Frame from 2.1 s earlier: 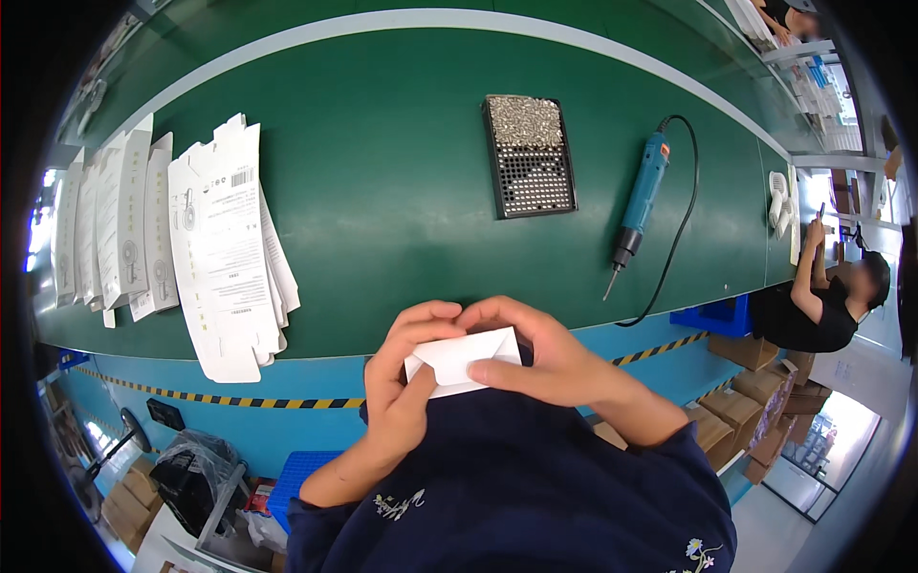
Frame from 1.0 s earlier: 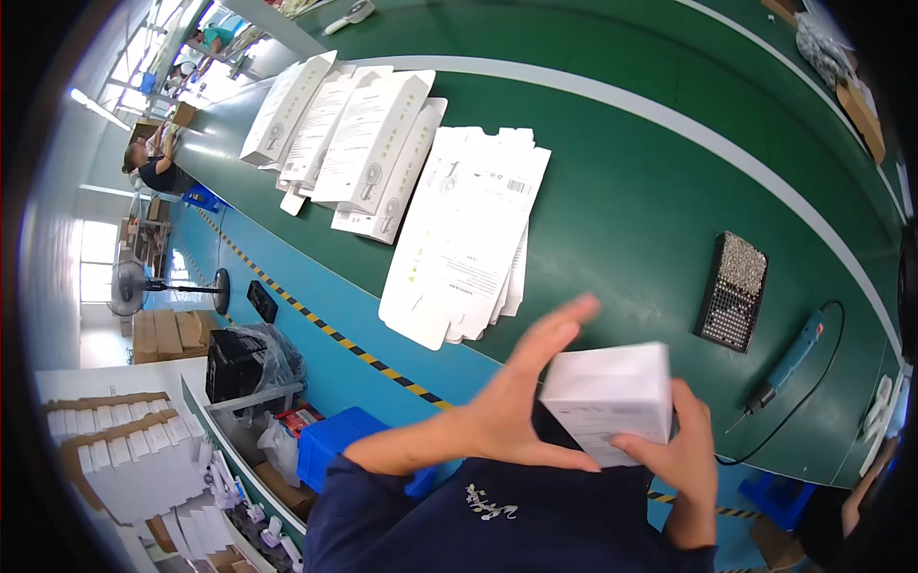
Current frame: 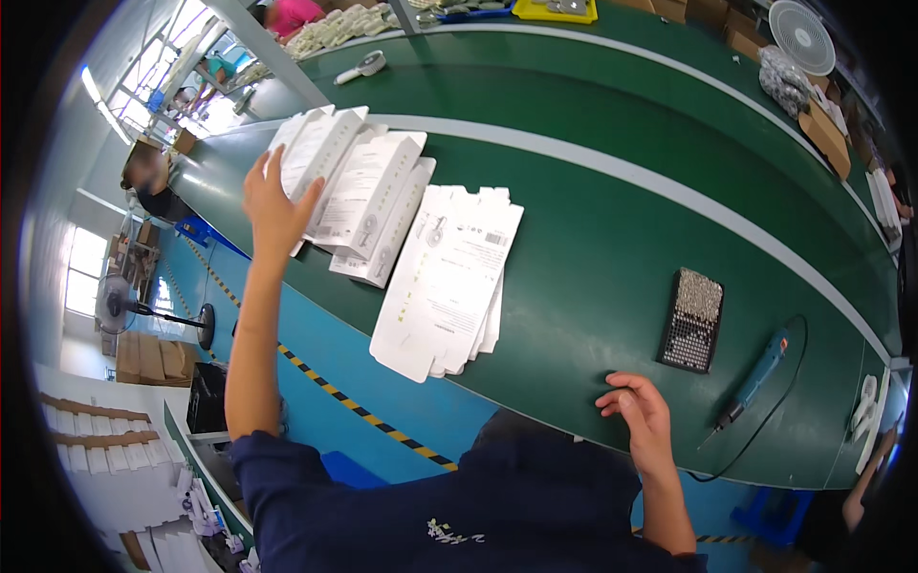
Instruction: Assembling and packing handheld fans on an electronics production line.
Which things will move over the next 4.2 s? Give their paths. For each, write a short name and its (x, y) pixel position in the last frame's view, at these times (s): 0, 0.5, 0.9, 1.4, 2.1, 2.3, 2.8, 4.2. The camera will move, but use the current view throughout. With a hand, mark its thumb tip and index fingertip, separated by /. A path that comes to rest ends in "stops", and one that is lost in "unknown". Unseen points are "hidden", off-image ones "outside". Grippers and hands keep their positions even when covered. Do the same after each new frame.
white fan packaging box: (448, 279) (504, 332) (569, 435) (624, 427) (599, 441) (608, 437) (602, 449) (589, 451)
left hand: (318, 180)/(281, 148) (514, 383)/(484, 324) (564, 393)/(558, 354) (613, 481)/(596, 365) (576, 419)/(576, 372) (587, 422)/(590, 379) (568, 447)/(586, 446) (587, 493)/(592, 410)
right hand: (624, 393)/(612, 379) (532, 336)/(544, 322) (553, 469)/(567, 437) (616, 448)/(694, 374) (613, 461)/(630, 413) (637, 435)/(646, 401) (632, 432)/(627, 408) (597, 448)/(584, 428)

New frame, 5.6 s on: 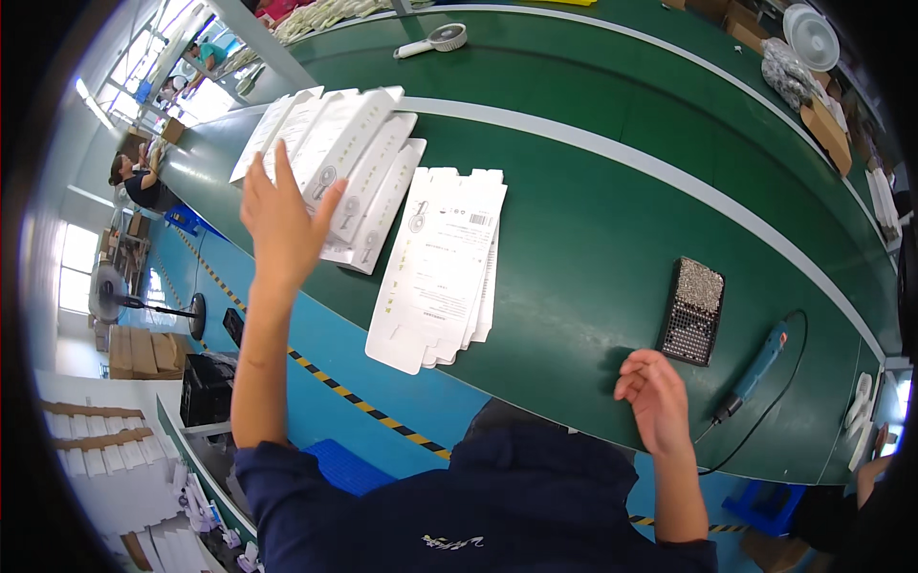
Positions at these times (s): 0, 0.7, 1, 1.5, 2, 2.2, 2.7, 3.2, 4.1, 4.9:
white fan packaging box: (438, 265) (496, 316) (498, 285) (618, 455) (593, 423) (621, 415) (602, 414) (593, 423) (584, 438) (586, 443)
left hand: (333, 181)/(282, 143) (484, 315)/(439, 254) (449, 267)/(410, 222) (620, 419)/(610, 389) (555, 374)/(593, 370) (602, 471)/(605, 379) (588, 387)/(591, 353) (568, 410)/(567, 393) (581, 426)/(583, 412) (571, 478)/(595, 404)
right hand: (652, 363)/(632, 356) (524, 319)/(520, 308) (530, 294)/(519, 301) (588, 502)/(607, 444) (555, 465)/(652, 377) (613, 435)/(675, 361) (620, 415)/(635, 383) (619, 418)/(628, 401) (605, 429)/(608, 416) (572, 475)/(596, 424)

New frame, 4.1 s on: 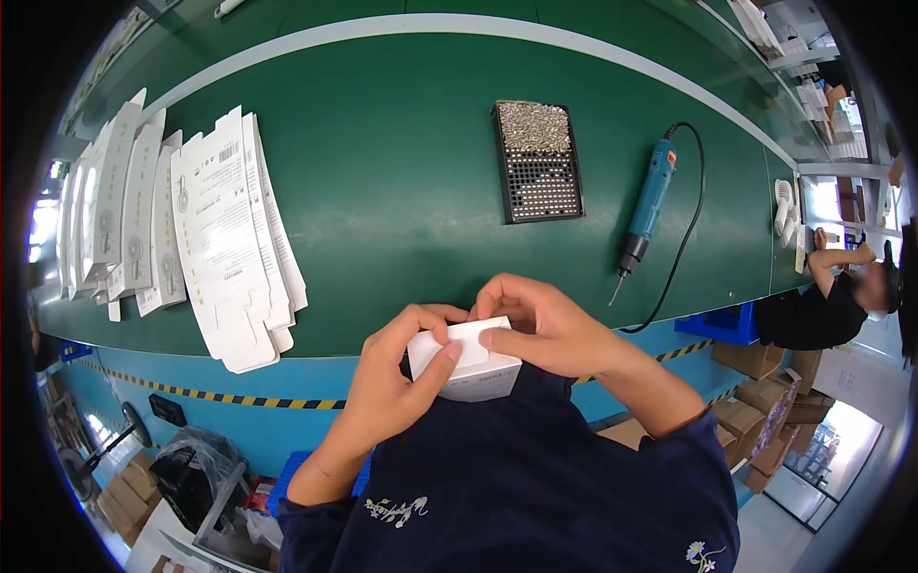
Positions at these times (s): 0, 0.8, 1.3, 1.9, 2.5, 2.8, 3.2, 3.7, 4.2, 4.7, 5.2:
white fan packaging box: (466, 358) (471, 364) (354, 389) (64, 217) hidden hidden hidden hidden (66, 200) hidden (60, 231)
white handheld fan: (214, 10) (214, 10) (214, 10) (214, 10) (214, 10) outside outside (357, 162) stops
left hand: (455, 347)/(448, 331) (468, 419)/(447, 323) (320, 444)/(288, 338) (68, 258)/(51, 259) (213, 33)/(206, 2) outside outside unknown
right hand: (485, 339)/(482, 320) (477, 404)/(476, 334) (458, 258)/(408, 257) (498, 245)/(476, 234) (496, 259)/(471, 250) (481, 280)/(454, 268) (483, 264)/(462, 259) (494, 246)/(476, 243) (508, 230)/(485, 224) (514, 225)/(494, 219) (517, 218)/(492, 211)

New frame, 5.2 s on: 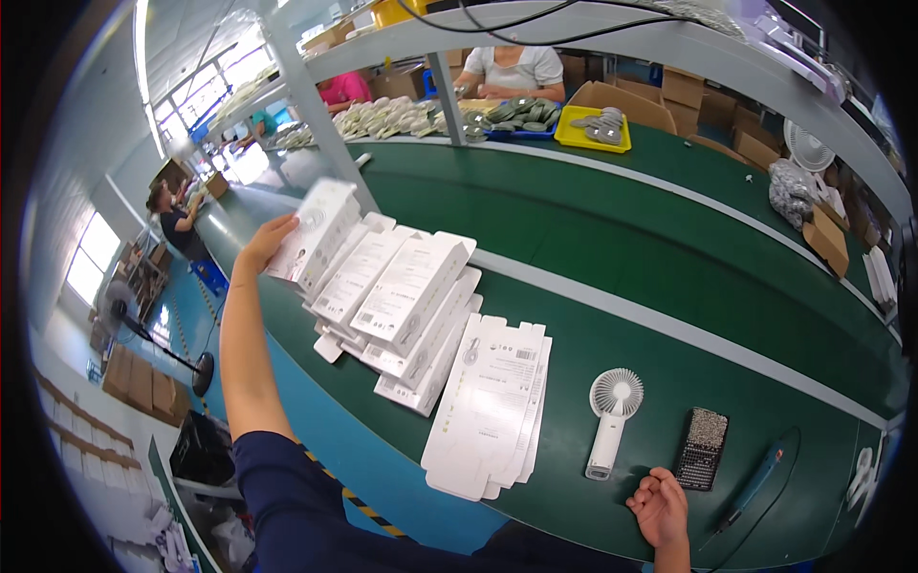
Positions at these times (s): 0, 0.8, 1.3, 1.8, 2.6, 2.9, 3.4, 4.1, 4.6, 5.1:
white fan packaging box: (314, 233) (335, 227) (344, 229) (339, 233) (339, 233) hidden hidden hidden hidden hidden
white handheld fan: (611, 418) (611, 418) (611, 418) (611, 418) (642, 431) stops
teal electric screwdriver: (752, 487) (752, 487) (752, 487) (752, 487) (802, 505) (776, 477) (761, 473) (756, 485) (745, 490) (739, 496)
left hand: (294, 217)/(296, 217) (313, 228)/(305, 213) (330, 234)/(320, 215) (569, 484)/(581, 435) (638, 489)/(660, 455) stops
right hand: (666, 481)/(654, 472) (664, 479)/(653, 468) (666, 485)/(655, 475) (738, 500)/(746, 491) (794, 550)/(821, 472) (781, 522)/(776, 436) (784, 508)/(770, 425) (787, 509)/(772, 439) (775, 516)/(763, 447) (764, 526)/(753, 454)

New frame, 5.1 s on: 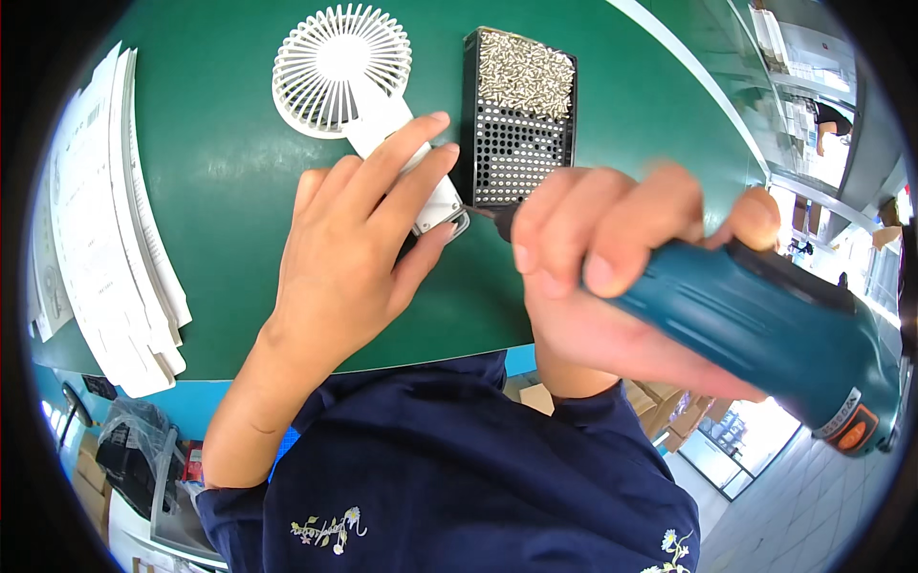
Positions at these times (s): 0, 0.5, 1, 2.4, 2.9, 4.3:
white handheld fan: (369, 112) (369, 114) (369, 117) (376, 110) (389, 107) (291, 190)
teal electric screwdriver: (703, 315) (747, 227) (730, 195) (674, 431) (724, 387) (678, 163)
right hand: (755, 409)/(776, 213) (765, 320)/(760, 118) (772, 289)/(744, 105) (736, 465)/(790, 299) (769, 441)/(812, 279) (391, 270)/(386, 264)

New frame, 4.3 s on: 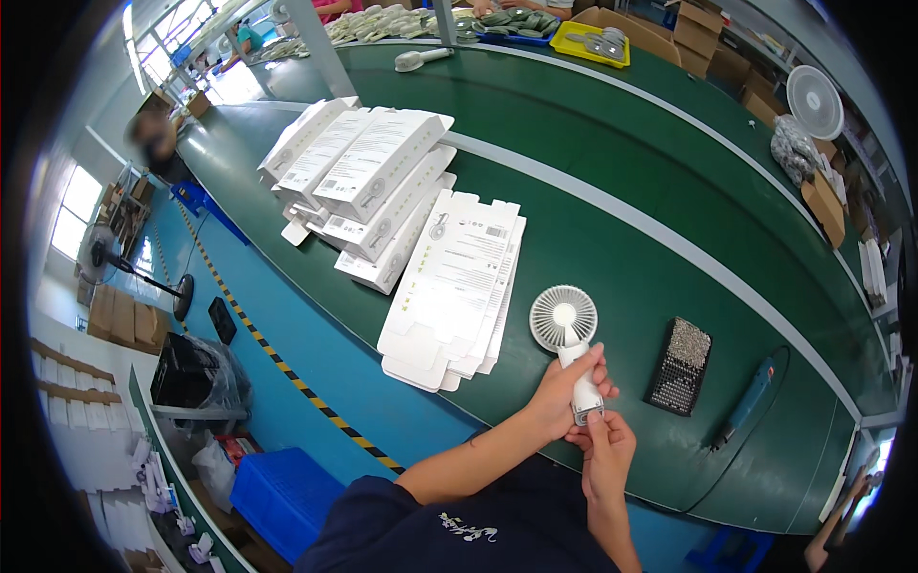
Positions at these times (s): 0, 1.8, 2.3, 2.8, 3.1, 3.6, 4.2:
white fan packaging box: (304, 138) (304, 138) (304, 138) (304, 138) (252, 134) (240, 116) (271, 94)
left hand: (599, 346)/(600, 361) (597, 431)/(601, 419) (282, 198)/(275, 194) (284, 165)/(243, 171) (291, 164)/(262, 164) (268, 137)/(244, 138) (286, 130)/(266, 122)

